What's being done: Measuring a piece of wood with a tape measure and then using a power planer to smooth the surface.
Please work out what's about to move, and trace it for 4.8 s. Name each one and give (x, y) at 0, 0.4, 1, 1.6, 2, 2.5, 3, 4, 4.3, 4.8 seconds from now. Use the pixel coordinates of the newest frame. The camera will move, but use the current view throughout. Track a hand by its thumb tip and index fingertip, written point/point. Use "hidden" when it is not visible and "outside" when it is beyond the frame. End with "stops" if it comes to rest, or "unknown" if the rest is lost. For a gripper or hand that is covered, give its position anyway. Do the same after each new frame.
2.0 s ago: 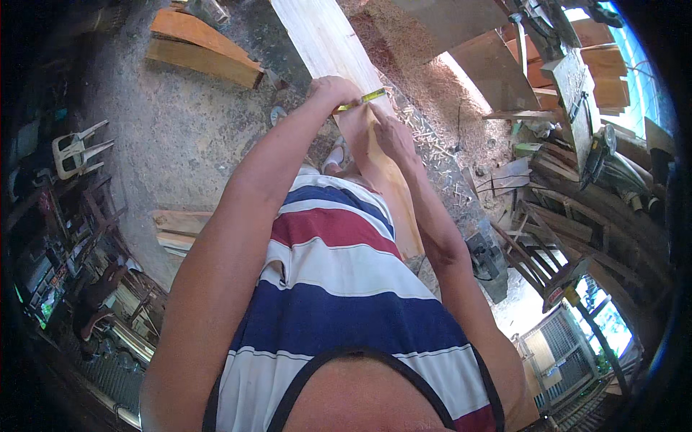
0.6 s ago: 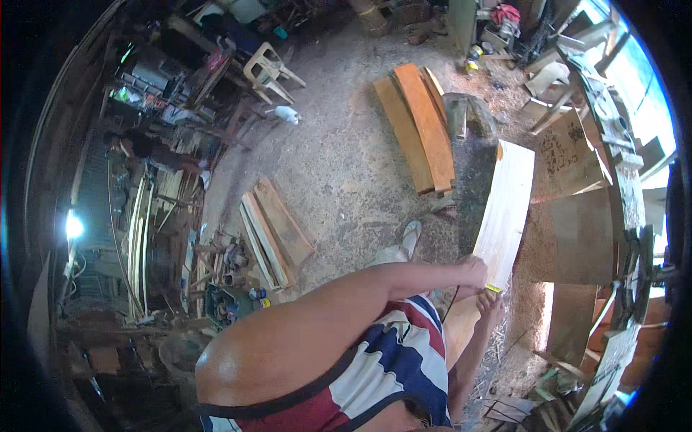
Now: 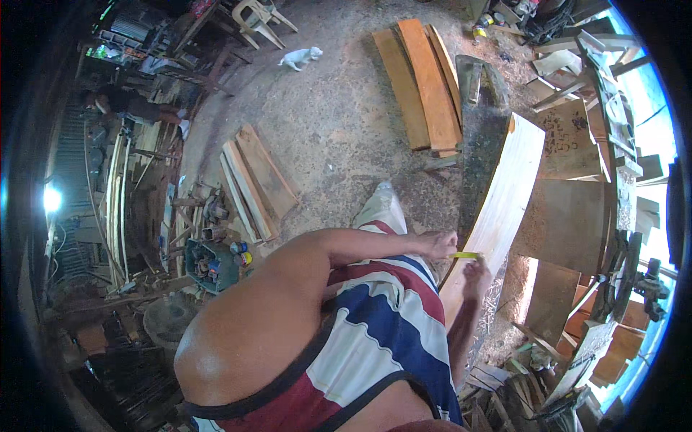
red and yellow tape measure: (461, 255) (419, 208) (378, 157) (387, 156) (392, 156) (380, 148) (357, 129) (373, 175) (402, 193) (341, 153)
left hand: (454, 252)/(449, 250) (415, 209)/(411, 207) (379, 168)/(379, 163) (386, 166)/(387, 151) (391, 166)/(388, 154) (376, 163)/(374, 151) (360, 137)/(362, 137) (372, 183)/(372, 181) (366, 173)/(370, 169) (339, 143)/(348, 156)
right hand: (478, 256)/(474, 257) (457, 221)/(454, 225) (401, 158)/(396, 167) (457, 153)/(452, 159) (412, 152)/(413, 160) (436, 136)/(435, 146) (376, 124)/(376, 136) (370, 191)/(372, 179) (396, 205)/(404, 194) (334, 155)/(357, 154)

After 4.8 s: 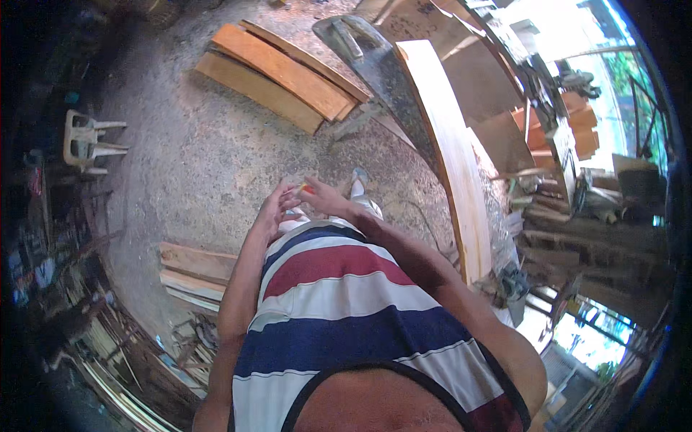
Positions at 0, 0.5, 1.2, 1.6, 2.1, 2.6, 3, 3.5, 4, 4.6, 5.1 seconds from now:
red and yellow tape measure: (306, 189) (260, 209) (370, 87) (376, 59) stops
pale planed wooden plank: (454, 151) (454, 151) (454, 151) (454, 151) (454, 151) (456, 170) (452, 174) (388, 250) (333, 281) (285, 283) (231, 271)
left hand: (285, 183)/(297, 186) (250, 196)/(265, 204) (363, 103)/(357, 86) (360, 78)/(367, 54) (297, 150)/(290, 152) (430, 163)/(417, 169) (445, 165)/(437, 165) (395, 254)/(402, 251) (317, 285)/(326, 273) (265, 283)/(275, 277) (267, 323)/(273, 322)
right hand: (294, 196)/(303, 178) (351, 199)/(356, 187) (399, 235)/(397, 243) (341, 278)/(337, 280) (414, 302)/(405, 308) (483, 260)/(470, 261) (482, 255)/(471, 256) (467, 260)/(458, 260) (441, 260)/(434, 258) (392, 277)/(392, 274) (294, 272)/(297, 270)

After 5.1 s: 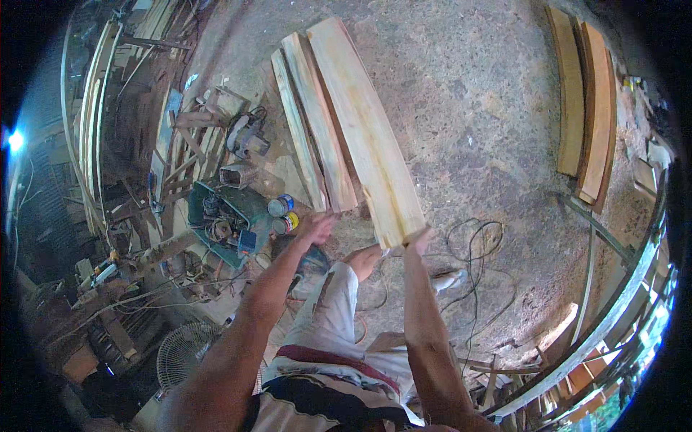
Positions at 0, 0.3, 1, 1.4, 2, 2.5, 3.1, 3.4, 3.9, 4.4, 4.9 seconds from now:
pale planed wooden plank: (370, 130) (332, 45) stops
orange-brown wooden plank: (598, 112) (598, 112) (598, 112) (598, 112) (598, 112) (598, 112) (594, 121) (590, 128) (618, 113) (672, 206) hidden
left hand: (333, 219)/(334, 223) (318, 301)/(321, 305) (381, 291)/(378, 292) (419, 266)/(410, 269) (508, 122)/(490, 123) (591, 155)/(583, 154) (584, 167)/(564, 164) (579, 155)/(562, 158) (606, 133)/(591, 138) (614, 193)/(607, 209) (640, 110)/(638, 122)
right hand: (426, 223)/(422, 222) (394, 226)/(386, 231) (513, 359)/(509, 359) (479, 336)/(475, 337) (532, 313)/(525, 311) (558, 243)/(552, 251) (568, 245)/(562, 261) (569, 248)/(566, 263) (599, 215)/(580, 218) (642, 285)/(636, 284) unknown

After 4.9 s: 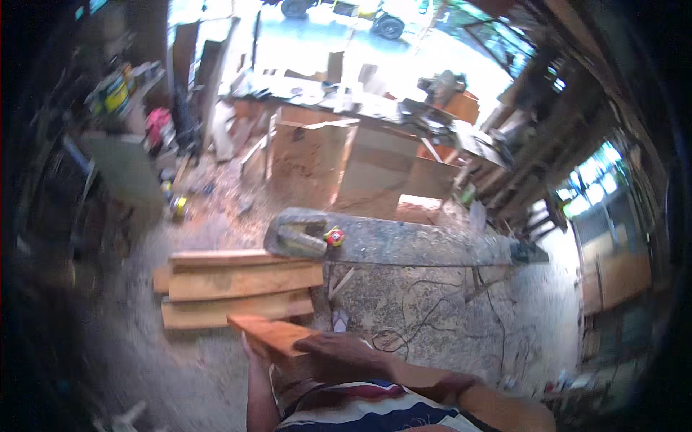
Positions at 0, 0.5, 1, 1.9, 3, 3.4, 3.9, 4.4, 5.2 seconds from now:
red and yellow tape measure: (334, 237) (334, 237) (334, 237) (334, 237) (322, 235) (333, 264) hidden hidden (542, 312)
orange-brown wooden plank: (283, 337) (217, 342) (273, 332) (408, 331) (447, 276) (440, 258) (442, 257) (462, 250) (462, 250)
left hand: (250, 328)/(259, 320) (259, 317)/(269, 316) (274, 331)/(288, 330) (359, 327)/(359, 315) (310, 239)/(291, 235) (321, 270)/(309, 279) (433, 375)/(436, 381) (512, 289)/(505, 292) (542, 319)/(534, 321)
right hand: (316, 374)/(297, 345) (259, 369)/(253, 344) (328, 364)/(331, 334) (513, 329)/(500, 330) (527, 263)/(520, 270) (526, 243)/(519, 251) (504, 246)/(499, 249) (511, 298)/(504, 288) (532, 322)/(529, 315)

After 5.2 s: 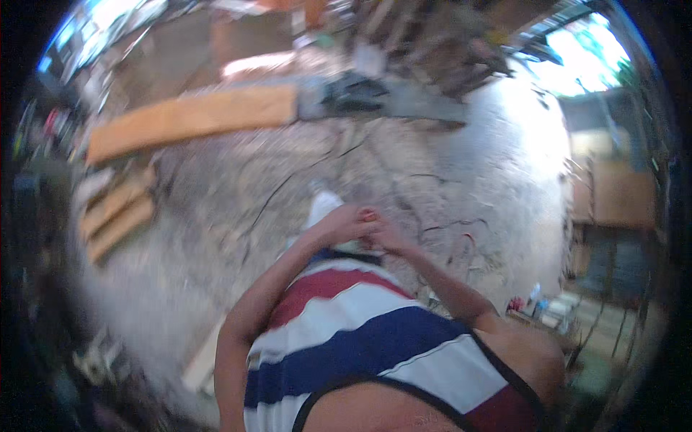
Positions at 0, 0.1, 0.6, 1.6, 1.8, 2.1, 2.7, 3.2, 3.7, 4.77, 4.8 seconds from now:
red and yellow tape measure: (368, 216) (364, 216) (385, 156) (374, 160) (378, 164) (382, 156) (389, 142) hidden hidden hidden hidden
orange-brown wooden plank: (192, 119) (192, 119) (192, 119) (192, 119) (192, 119) (192, 119) (192, 119) (183, 121) (192, 133) (133, 87) (132, 86)
left hand: (371, 230)/(360, 230) (361, 228)/(342, 225) (371, 184)/(361, 173) (364, 165)/(363, 165) (366, 168)/(365, 170) (373, 167)/(371, 167) (286, 147)/(286, 157) (271, 125)/(287, 129) (264, 158)/(276, 156) (168, 56)/(147, 78) (168, 57)/(148, 79)
right hand: (362, 230)/(361, 212) (359, 227)/(358, 208) (378, 170)/(375, 158) (370, 166)/(367, 145) (373, 174)/(373, 153) (372, 168)/(370, 160) (333, 104)/(330, 100) (285, 106)/(294, 94) (291, 125)/(293, 121) (187, 16)/(179, 19) (188, 18)/(179, 19)

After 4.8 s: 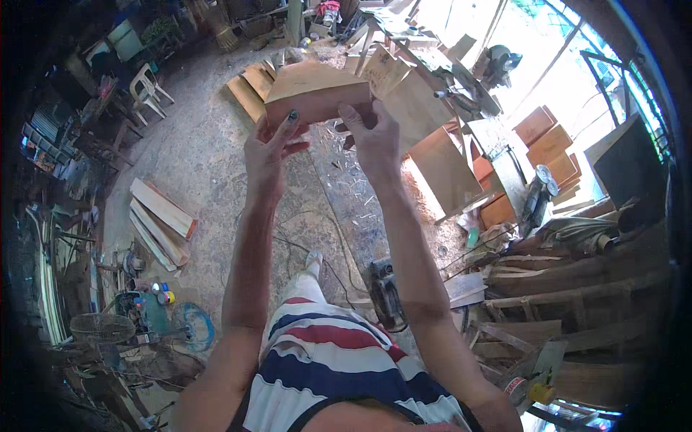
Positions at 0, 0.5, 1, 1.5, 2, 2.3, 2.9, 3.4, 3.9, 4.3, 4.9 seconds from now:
orange-brown wooden plank: (316, 86) (298, 128) (269, 118) (290, 137) (298, 161) (306, 160) (310, 154) (333, 173) (319, 187) (314, 163) (312, 75)
left hand: (293, 115)/(288, 106) (256, 146)/(283, 151) (240, 183)/(258, 172) (257, 195)/(273, 188) (279, 235)/(286, 231) (312, 252)/(290, 239) (330, 272)/(314, 260) (323, 252)/(330, 262) (306, 286)/(305, 299) (308, 245)/(314, 259) (288, 98)/(282, 89)
right hand: (340, 107)/(348, 97) (325, 180)/(333, 153) (281, 180)/(289, 141) (304, 200)/(316, 171) (329, 247)/(329, 228) (326, 249)/(325, 244) (310, 254)/(323, 244) (346, 250)/(351, 250) (326, 282)/(329, 281) (330, 236)/(338, 239) (330, 81)/(328, 74)

